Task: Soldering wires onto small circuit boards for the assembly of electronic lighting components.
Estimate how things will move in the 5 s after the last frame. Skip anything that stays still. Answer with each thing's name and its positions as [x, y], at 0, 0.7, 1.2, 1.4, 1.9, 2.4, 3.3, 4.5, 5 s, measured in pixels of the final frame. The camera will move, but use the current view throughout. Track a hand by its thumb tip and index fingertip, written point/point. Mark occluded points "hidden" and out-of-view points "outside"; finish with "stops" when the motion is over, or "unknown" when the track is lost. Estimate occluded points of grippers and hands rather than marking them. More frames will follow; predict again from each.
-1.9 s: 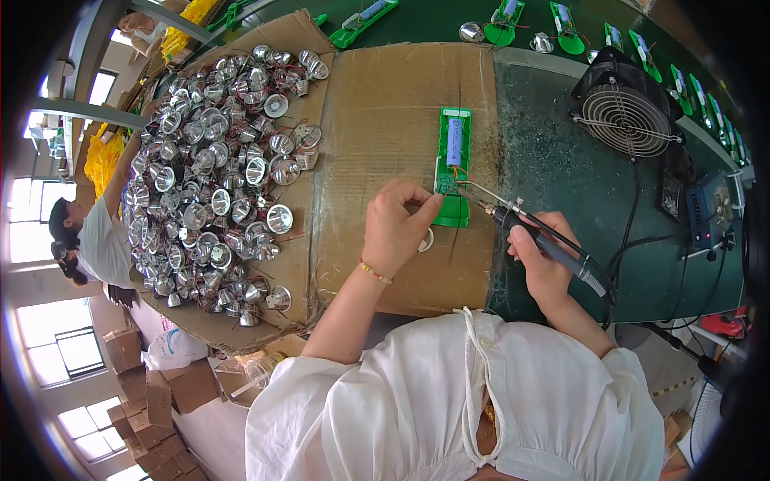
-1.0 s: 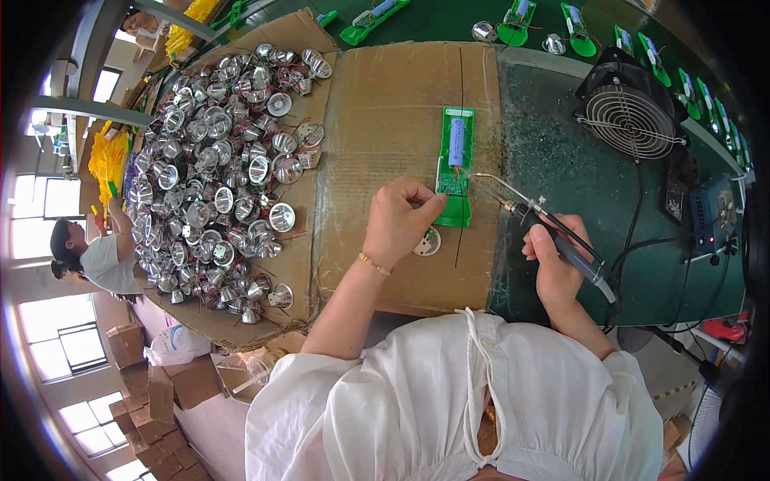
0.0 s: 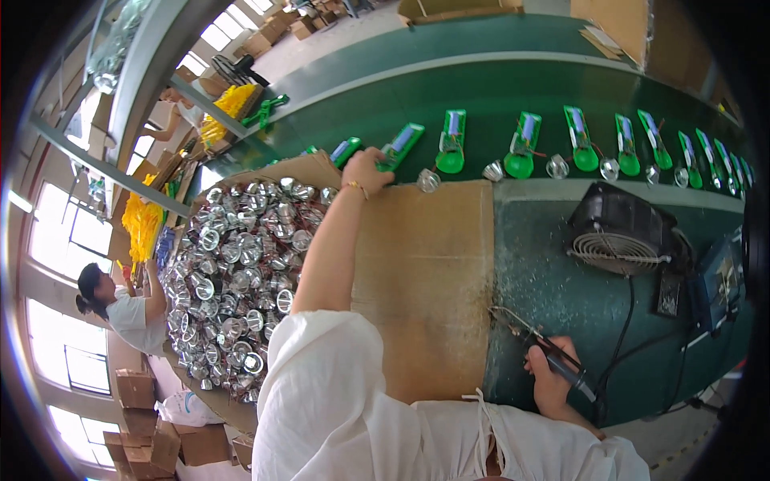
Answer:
soldering iron with solder feeder: [556, 358] [570, 337] [567, 341] [561, 346] [559, 348] [556, 351] [559, 348] [516, 402] [512, 403]
green housing with battery and circuit board: [398, 147] [405, 313] stops
silver LED reflector with wires: hidden hidden hidden hidden hidden hidden [390, 276] [402, 415] hidden
heap of silver LED reflectors: [238, 283] [238, 283] [262, 274] [256, 273] [260, 277] [261, 285] [261, 296] stops
left hand: [389, 174]/[380, 156] [179, 315]/[159, 306] [173, 292]/[186, 297] [180, 276]/[196, 274] [215, 243]/[216, 234] [227, 259]/[212, 242] [383, 241]/[381, 256] [422, 376]/[422, 372] [427, 374]/[425, 373]
right hand: [532, 348]/[540, 344] [555, 325]/[554, 324] [551, 328]/[554, 325] [541, 332]/[547, 327] [532, 333]/[539, 329] [530, 336]/[535, 332] [538, 337]/[542, 331] [491, 398]/[502, 390] [490, 396]/[501, 391]

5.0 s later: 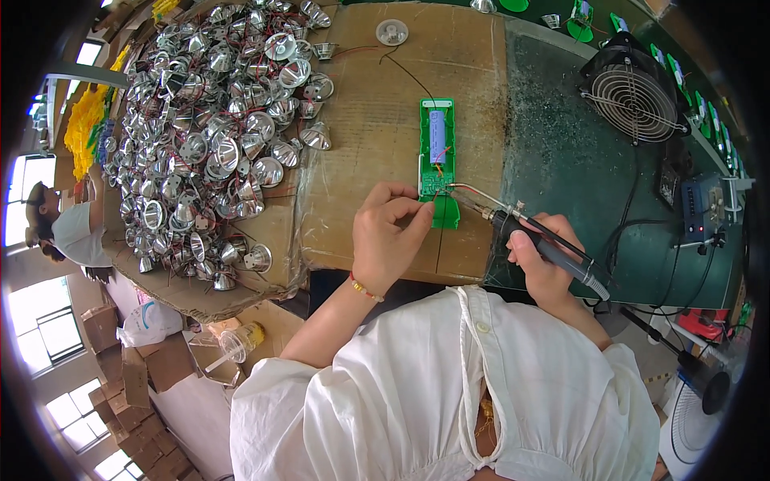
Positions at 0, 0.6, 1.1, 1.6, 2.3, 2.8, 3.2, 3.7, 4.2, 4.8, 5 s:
soldering iron with solder feeder: [540, 243] [547, 244] [552, 244] [538, 236] [560, 229] [571, 216] [568, 216] [574, 200] [576, 213] [571, 207] [573, 204]
green housing with battery and circuit board: [438, 164] [438, 164] [438, 164] [438, 164] [438, 164] [477, 2] outside stops
green housing with battery and circuit board: outside outside outside outside outside outside outside outside [456, 87] [456, 107] [456, 107]
silver LED reflector with wires: hidden hidden hidden hidden [416, 237] [469, 40] outside stops
silver LED reflector with wires: [391, 32] [391, 32] [391, 32] [391, 32] [391, 32] [391, 32] [391, 32] [391, 32] [391, 32] [391, 32] [362, 9]
left hand: [428, 204]/[424, 204] [424, 203]/[419, 207] [426, 199]/[422, 206] [424, 195]/[419, 203] [419, 190]/[413, 198] [451, 27]/[438, 29] outside [385, 1]/outside [457, 105]/[433, 62] [346, 35]/outside [352, 27]/[322, 4]

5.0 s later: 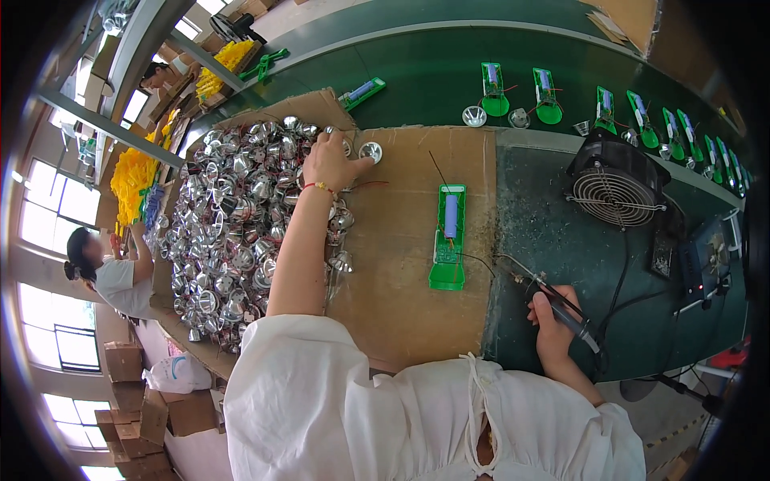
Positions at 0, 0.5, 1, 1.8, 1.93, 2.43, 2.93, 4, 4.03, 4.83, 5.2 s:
soldering iron with solder feeder: [557, 305] [558, 312] [559, 307] [558, 313] [559, 311] [533, 320] [532, 307] [538, 310] stops
silver LED reflector with wires: [371, 153] [380, 218] [391, 294] [395, 300] [395, 306] [428, 302] [431, 300] [431, 300] [431, 300] [431, 300] hidden
left hand: [368, 157]/[343, 132] [381, 158]/[379, 156] [410, 245]/[406, 237] [408, 272]/[402, 268] [410, 279]/[402, 275] [435, 270]/[425, 270] [445, 264]/[434, 265] [444, 260]/[433, 265] [445, 261]/[434, 265] [437, 272]/[430, 268] [441, 264]/[434, 261]
right hand: [538, 293]/[543, 290] [534, 296]/[540, 295] [537, 291]/[542, 289] [538, 297]/[544, 293] [537, 296]/[543, 292] [506, 309]/[517, 302] [505, 294]/[515, 290] stops

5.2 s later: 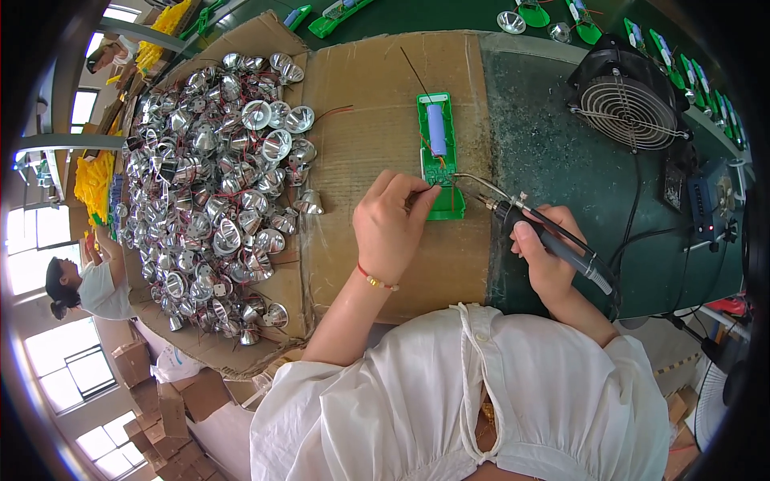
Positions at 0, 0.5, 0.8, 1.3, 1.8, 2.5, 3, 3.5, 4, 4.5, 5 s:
soldering iron with solder feeder: [552, 239] [543, 242] [547, 242] [545, 242] [550, 240] [549, 241] [540, 230] [546, 234] [554, 236] [568, 228] [572, 229]
green housing with battery and circuit board: [439, 156] [439, 156] [439, 156] [439, 156] [439, 156] [439, 156] [439, 156] [439, 156] [439, 156] [476, 31] [507, 7]
green housing with battery and circuit board: [338, 13] [338, 13] [338, 13] [338, 13] [338, 13] [338, 13] [338, 13] [338, 13] [338, 13] [338, 13] [414, 2]
silver LED reflector with wires: hidden hidden hidden hidden [422, 229] [419, 226] [424, 226] [425, 227] [429, 228] [455, 63] [477, 13]
silver LED reflector with wires: [300, 119] [300, 119] [300, 119] [300, 119] [300, 119] [300, 119] [300, 119] [300, 119] [300, 119] [300, 119] [327, 154]
left hand: [430, 189]/[421, 186] [431, 187]/[422, 187] [432, 188]/[423, 187] [432, 188]/[422, 185] [430, 188]/[421, 185] [424, 186]/[417, 189] [432, 184]/[424, 188] [433, 183]/[424, 189] [431, 185]/[417, 185] [440, 39]/[428, 43] [397, 36]/[389, 11]
right hand: [517, 225]/[527, 217] [510, 227]/[520, 220] [517, 225]/[527, 216] [515, 227]/[526, 218] [519, 225]/[528, 217] [515, 226]/[526, 218] [507, 214]/[516, 211] [514, 217]/[524, 210] [525, 221]/[534, 212] [540, 207]/[550, 204] [541, 207]/[549, 207]

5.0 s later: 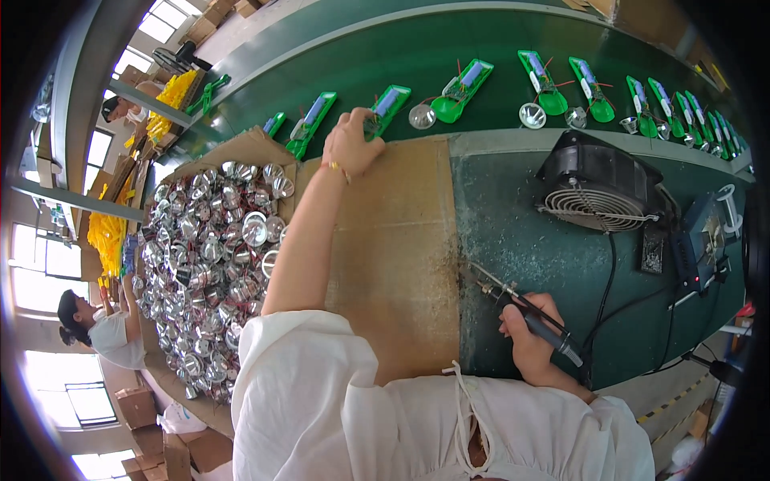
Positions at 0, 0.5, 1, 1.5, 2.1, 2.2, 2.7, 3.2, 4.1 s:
soldering iron with solder feeder: [537, 323] [536, 323] [530, 347] [521, 362] [517, 359] [523, 358] [517, 350] [524, 350] [542, 325]
green housing with battery and circuit board: [385, 111] [427, 287] [427, 287] [427, 287] [427, 287] [427, 287] [427, 287] [427, 287] [411, 128]
silver LED reflector with wires: [316, 272] [344, 311] [376, 351] [389, 337] [395, 330] [394, 330] [396, 329] [398, 327] hidden
left hand: [376, 141]/[368, 113] [327, 226]/[322, 214] [386, 315]/[383, 309] [413, 317]/[410, 316] [417, 312]/[413, 314] [416, 311]/[412, 314] [415, 311]/[411, 315] [417, 311]/[411, 317] [406, 141]/[394, 135]
right hand: [506, 307]/[515, 304] [510, 309]/[520, 301] [500, 334]/[511, 324] [489, 351]/[501, 342] [485, 346]/[497, 340] [491, 344]/[502, 336] [487, 338]/[495, 330] [491, 336]/[500, 329] [520, 307]/[528, 304]

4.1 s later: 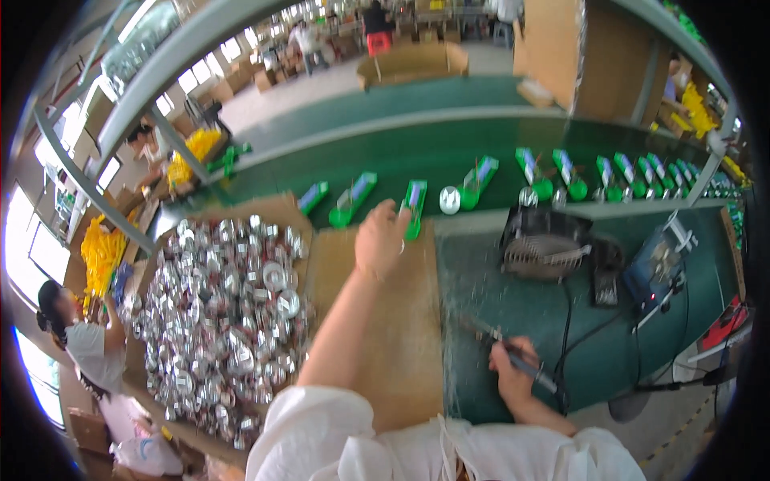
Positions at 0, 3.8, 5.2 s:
green housing with battery and circuit board: [413, 208] [442, 190] [442, 190]
left hand: [410, 215]/[400, 212] [301, 392]/[303, 399] [386, 208]/[370, 182]

